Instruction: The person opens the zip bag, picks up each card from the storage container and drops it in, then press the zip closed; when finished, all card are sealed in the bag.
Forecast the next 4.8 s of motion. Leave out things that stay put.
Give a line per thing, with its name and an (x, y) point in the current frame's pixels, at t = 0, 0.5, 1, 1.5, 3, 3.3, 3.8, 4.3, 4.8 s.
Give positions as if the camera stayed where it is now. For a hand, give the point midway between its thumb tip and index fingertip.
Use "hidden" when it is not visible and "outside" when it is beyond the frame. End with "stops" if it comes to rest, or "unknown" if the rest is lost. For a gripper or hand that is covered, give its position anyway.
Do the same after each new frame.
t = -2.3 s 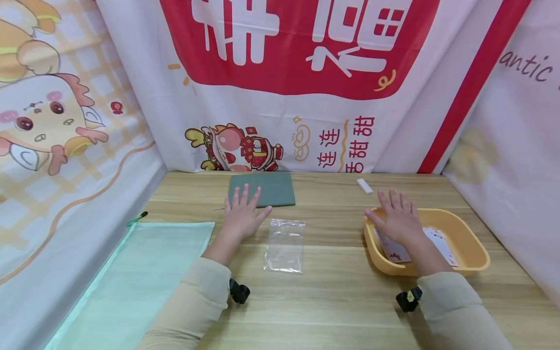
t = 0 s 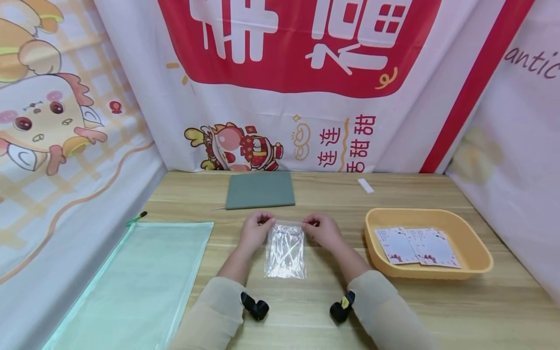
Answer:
clear plastic zip bag: (285, 251) (288, 249) (295, 213) (298, 216) (299, 220) (300, 220) (300, 221) (303, 217) (304, 215)
left hand: (271, 218) (279, 212) (277, 197) (287, 197) (292, 201) (293, 202) (295, 203) (292, 204) (288, 206)
right hand: (298, 225) (303, 223) (310, 214) (301, 220) (303, 224) (302, 225) (301, 222) (310, 218) (317, 215)

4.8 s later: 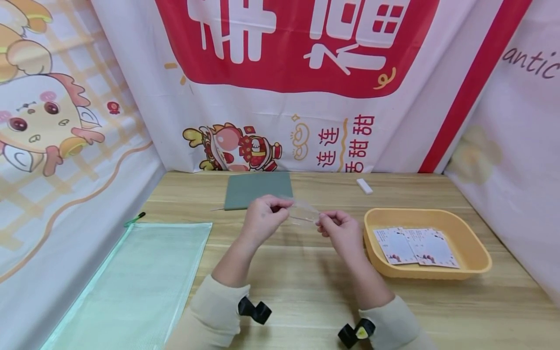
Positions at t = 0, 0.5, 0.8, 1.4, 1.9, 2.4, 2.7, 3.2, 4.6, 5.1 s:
clear plastic zip bag: (303, 216) (300, 220) (299, 229) (294, 232) (288, 243) stops
white card with red decorations: (433, 248) (433, 248) (433, 248) (433, 248) (433, 248) (433, 248) (433, 248) (433, 248) (417, 237) (401, 206)
left hand: (286, 207) (296, 209) (298, 221) (296, 227) (296, 237) stops
right hand: (315, 215) (310, 221) (309, 227) (308, 236) (315, 232) (390, 211) (413, 226) (419, 236) (416, 217) (416, 195)

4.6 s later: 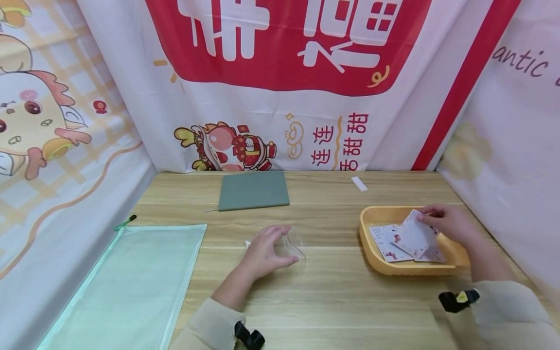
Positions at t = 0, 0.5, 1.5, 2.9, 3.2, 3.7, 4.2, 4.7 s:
white card with red decorations: (414, 235) (399, 205) (319, 234) (297, 241) (291, 244) (286, 246) stops
right hand: (411, 215) (411, 193) (334, 222) (311, 233) (303, 237) (291, 242) (309, 232) (380, 210)

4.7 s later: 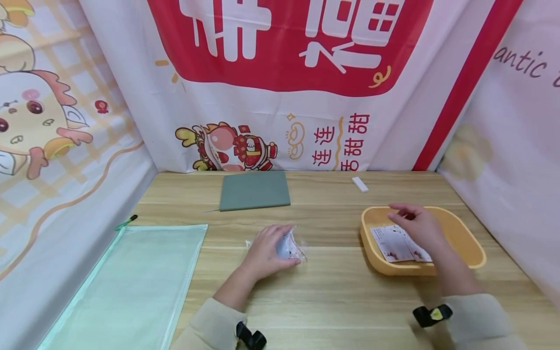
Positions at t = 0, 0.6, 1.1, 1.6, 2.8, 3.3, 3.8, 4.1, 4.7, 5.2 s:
white card with red decorations: (420, 250) (420, 250) (419, 244) (410, 246) (398, 218) (356, 210) (321, 230) (318, 236) stops
right hand: (382, 210) (402, 229) (405, 233) (409, 232) (409, 203) (373, 207) (338, 220) (334, 226) (330, 224) (329, 224)

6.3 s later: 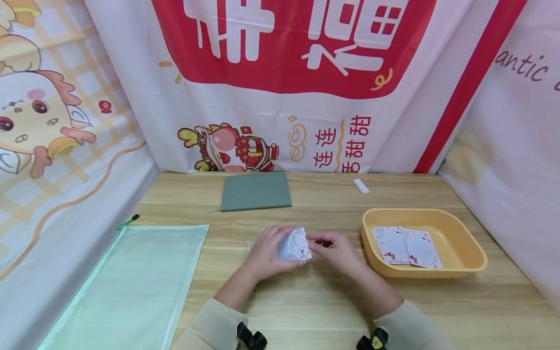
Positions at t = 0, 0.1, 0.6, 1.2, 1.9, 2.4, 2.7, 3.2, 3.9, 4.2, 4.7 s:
white card with red decorations: (423, 249) (423, 249) (423, 249) (423, 249) (423, 249) (411, 247) (406, 245) (424, 244) (422, 232) (414, 211) (368, 214)
right hand: (303, 241) (300, 242) (299, 242) (372, 213) (409, 235) (408, 239) (409, 239) (416, 227) (423, 215) (426, 205) (386, 204)

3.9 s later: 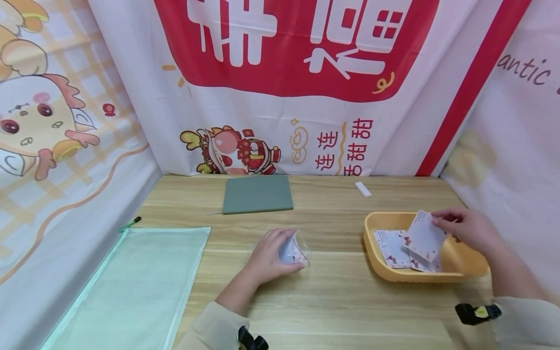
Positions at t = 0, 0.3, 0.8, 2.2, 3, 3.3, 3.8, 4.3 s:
white card with red decorations: (424, 236) (416, 215) (371, 218) (315, 238) (305, 245) (297, 247) (291, 251) (289, 251)
right hand: (425, 218) (429, 208) (388, 207) (332, 227) (320, 237) (311, 242) (297, 249) (326, 232)

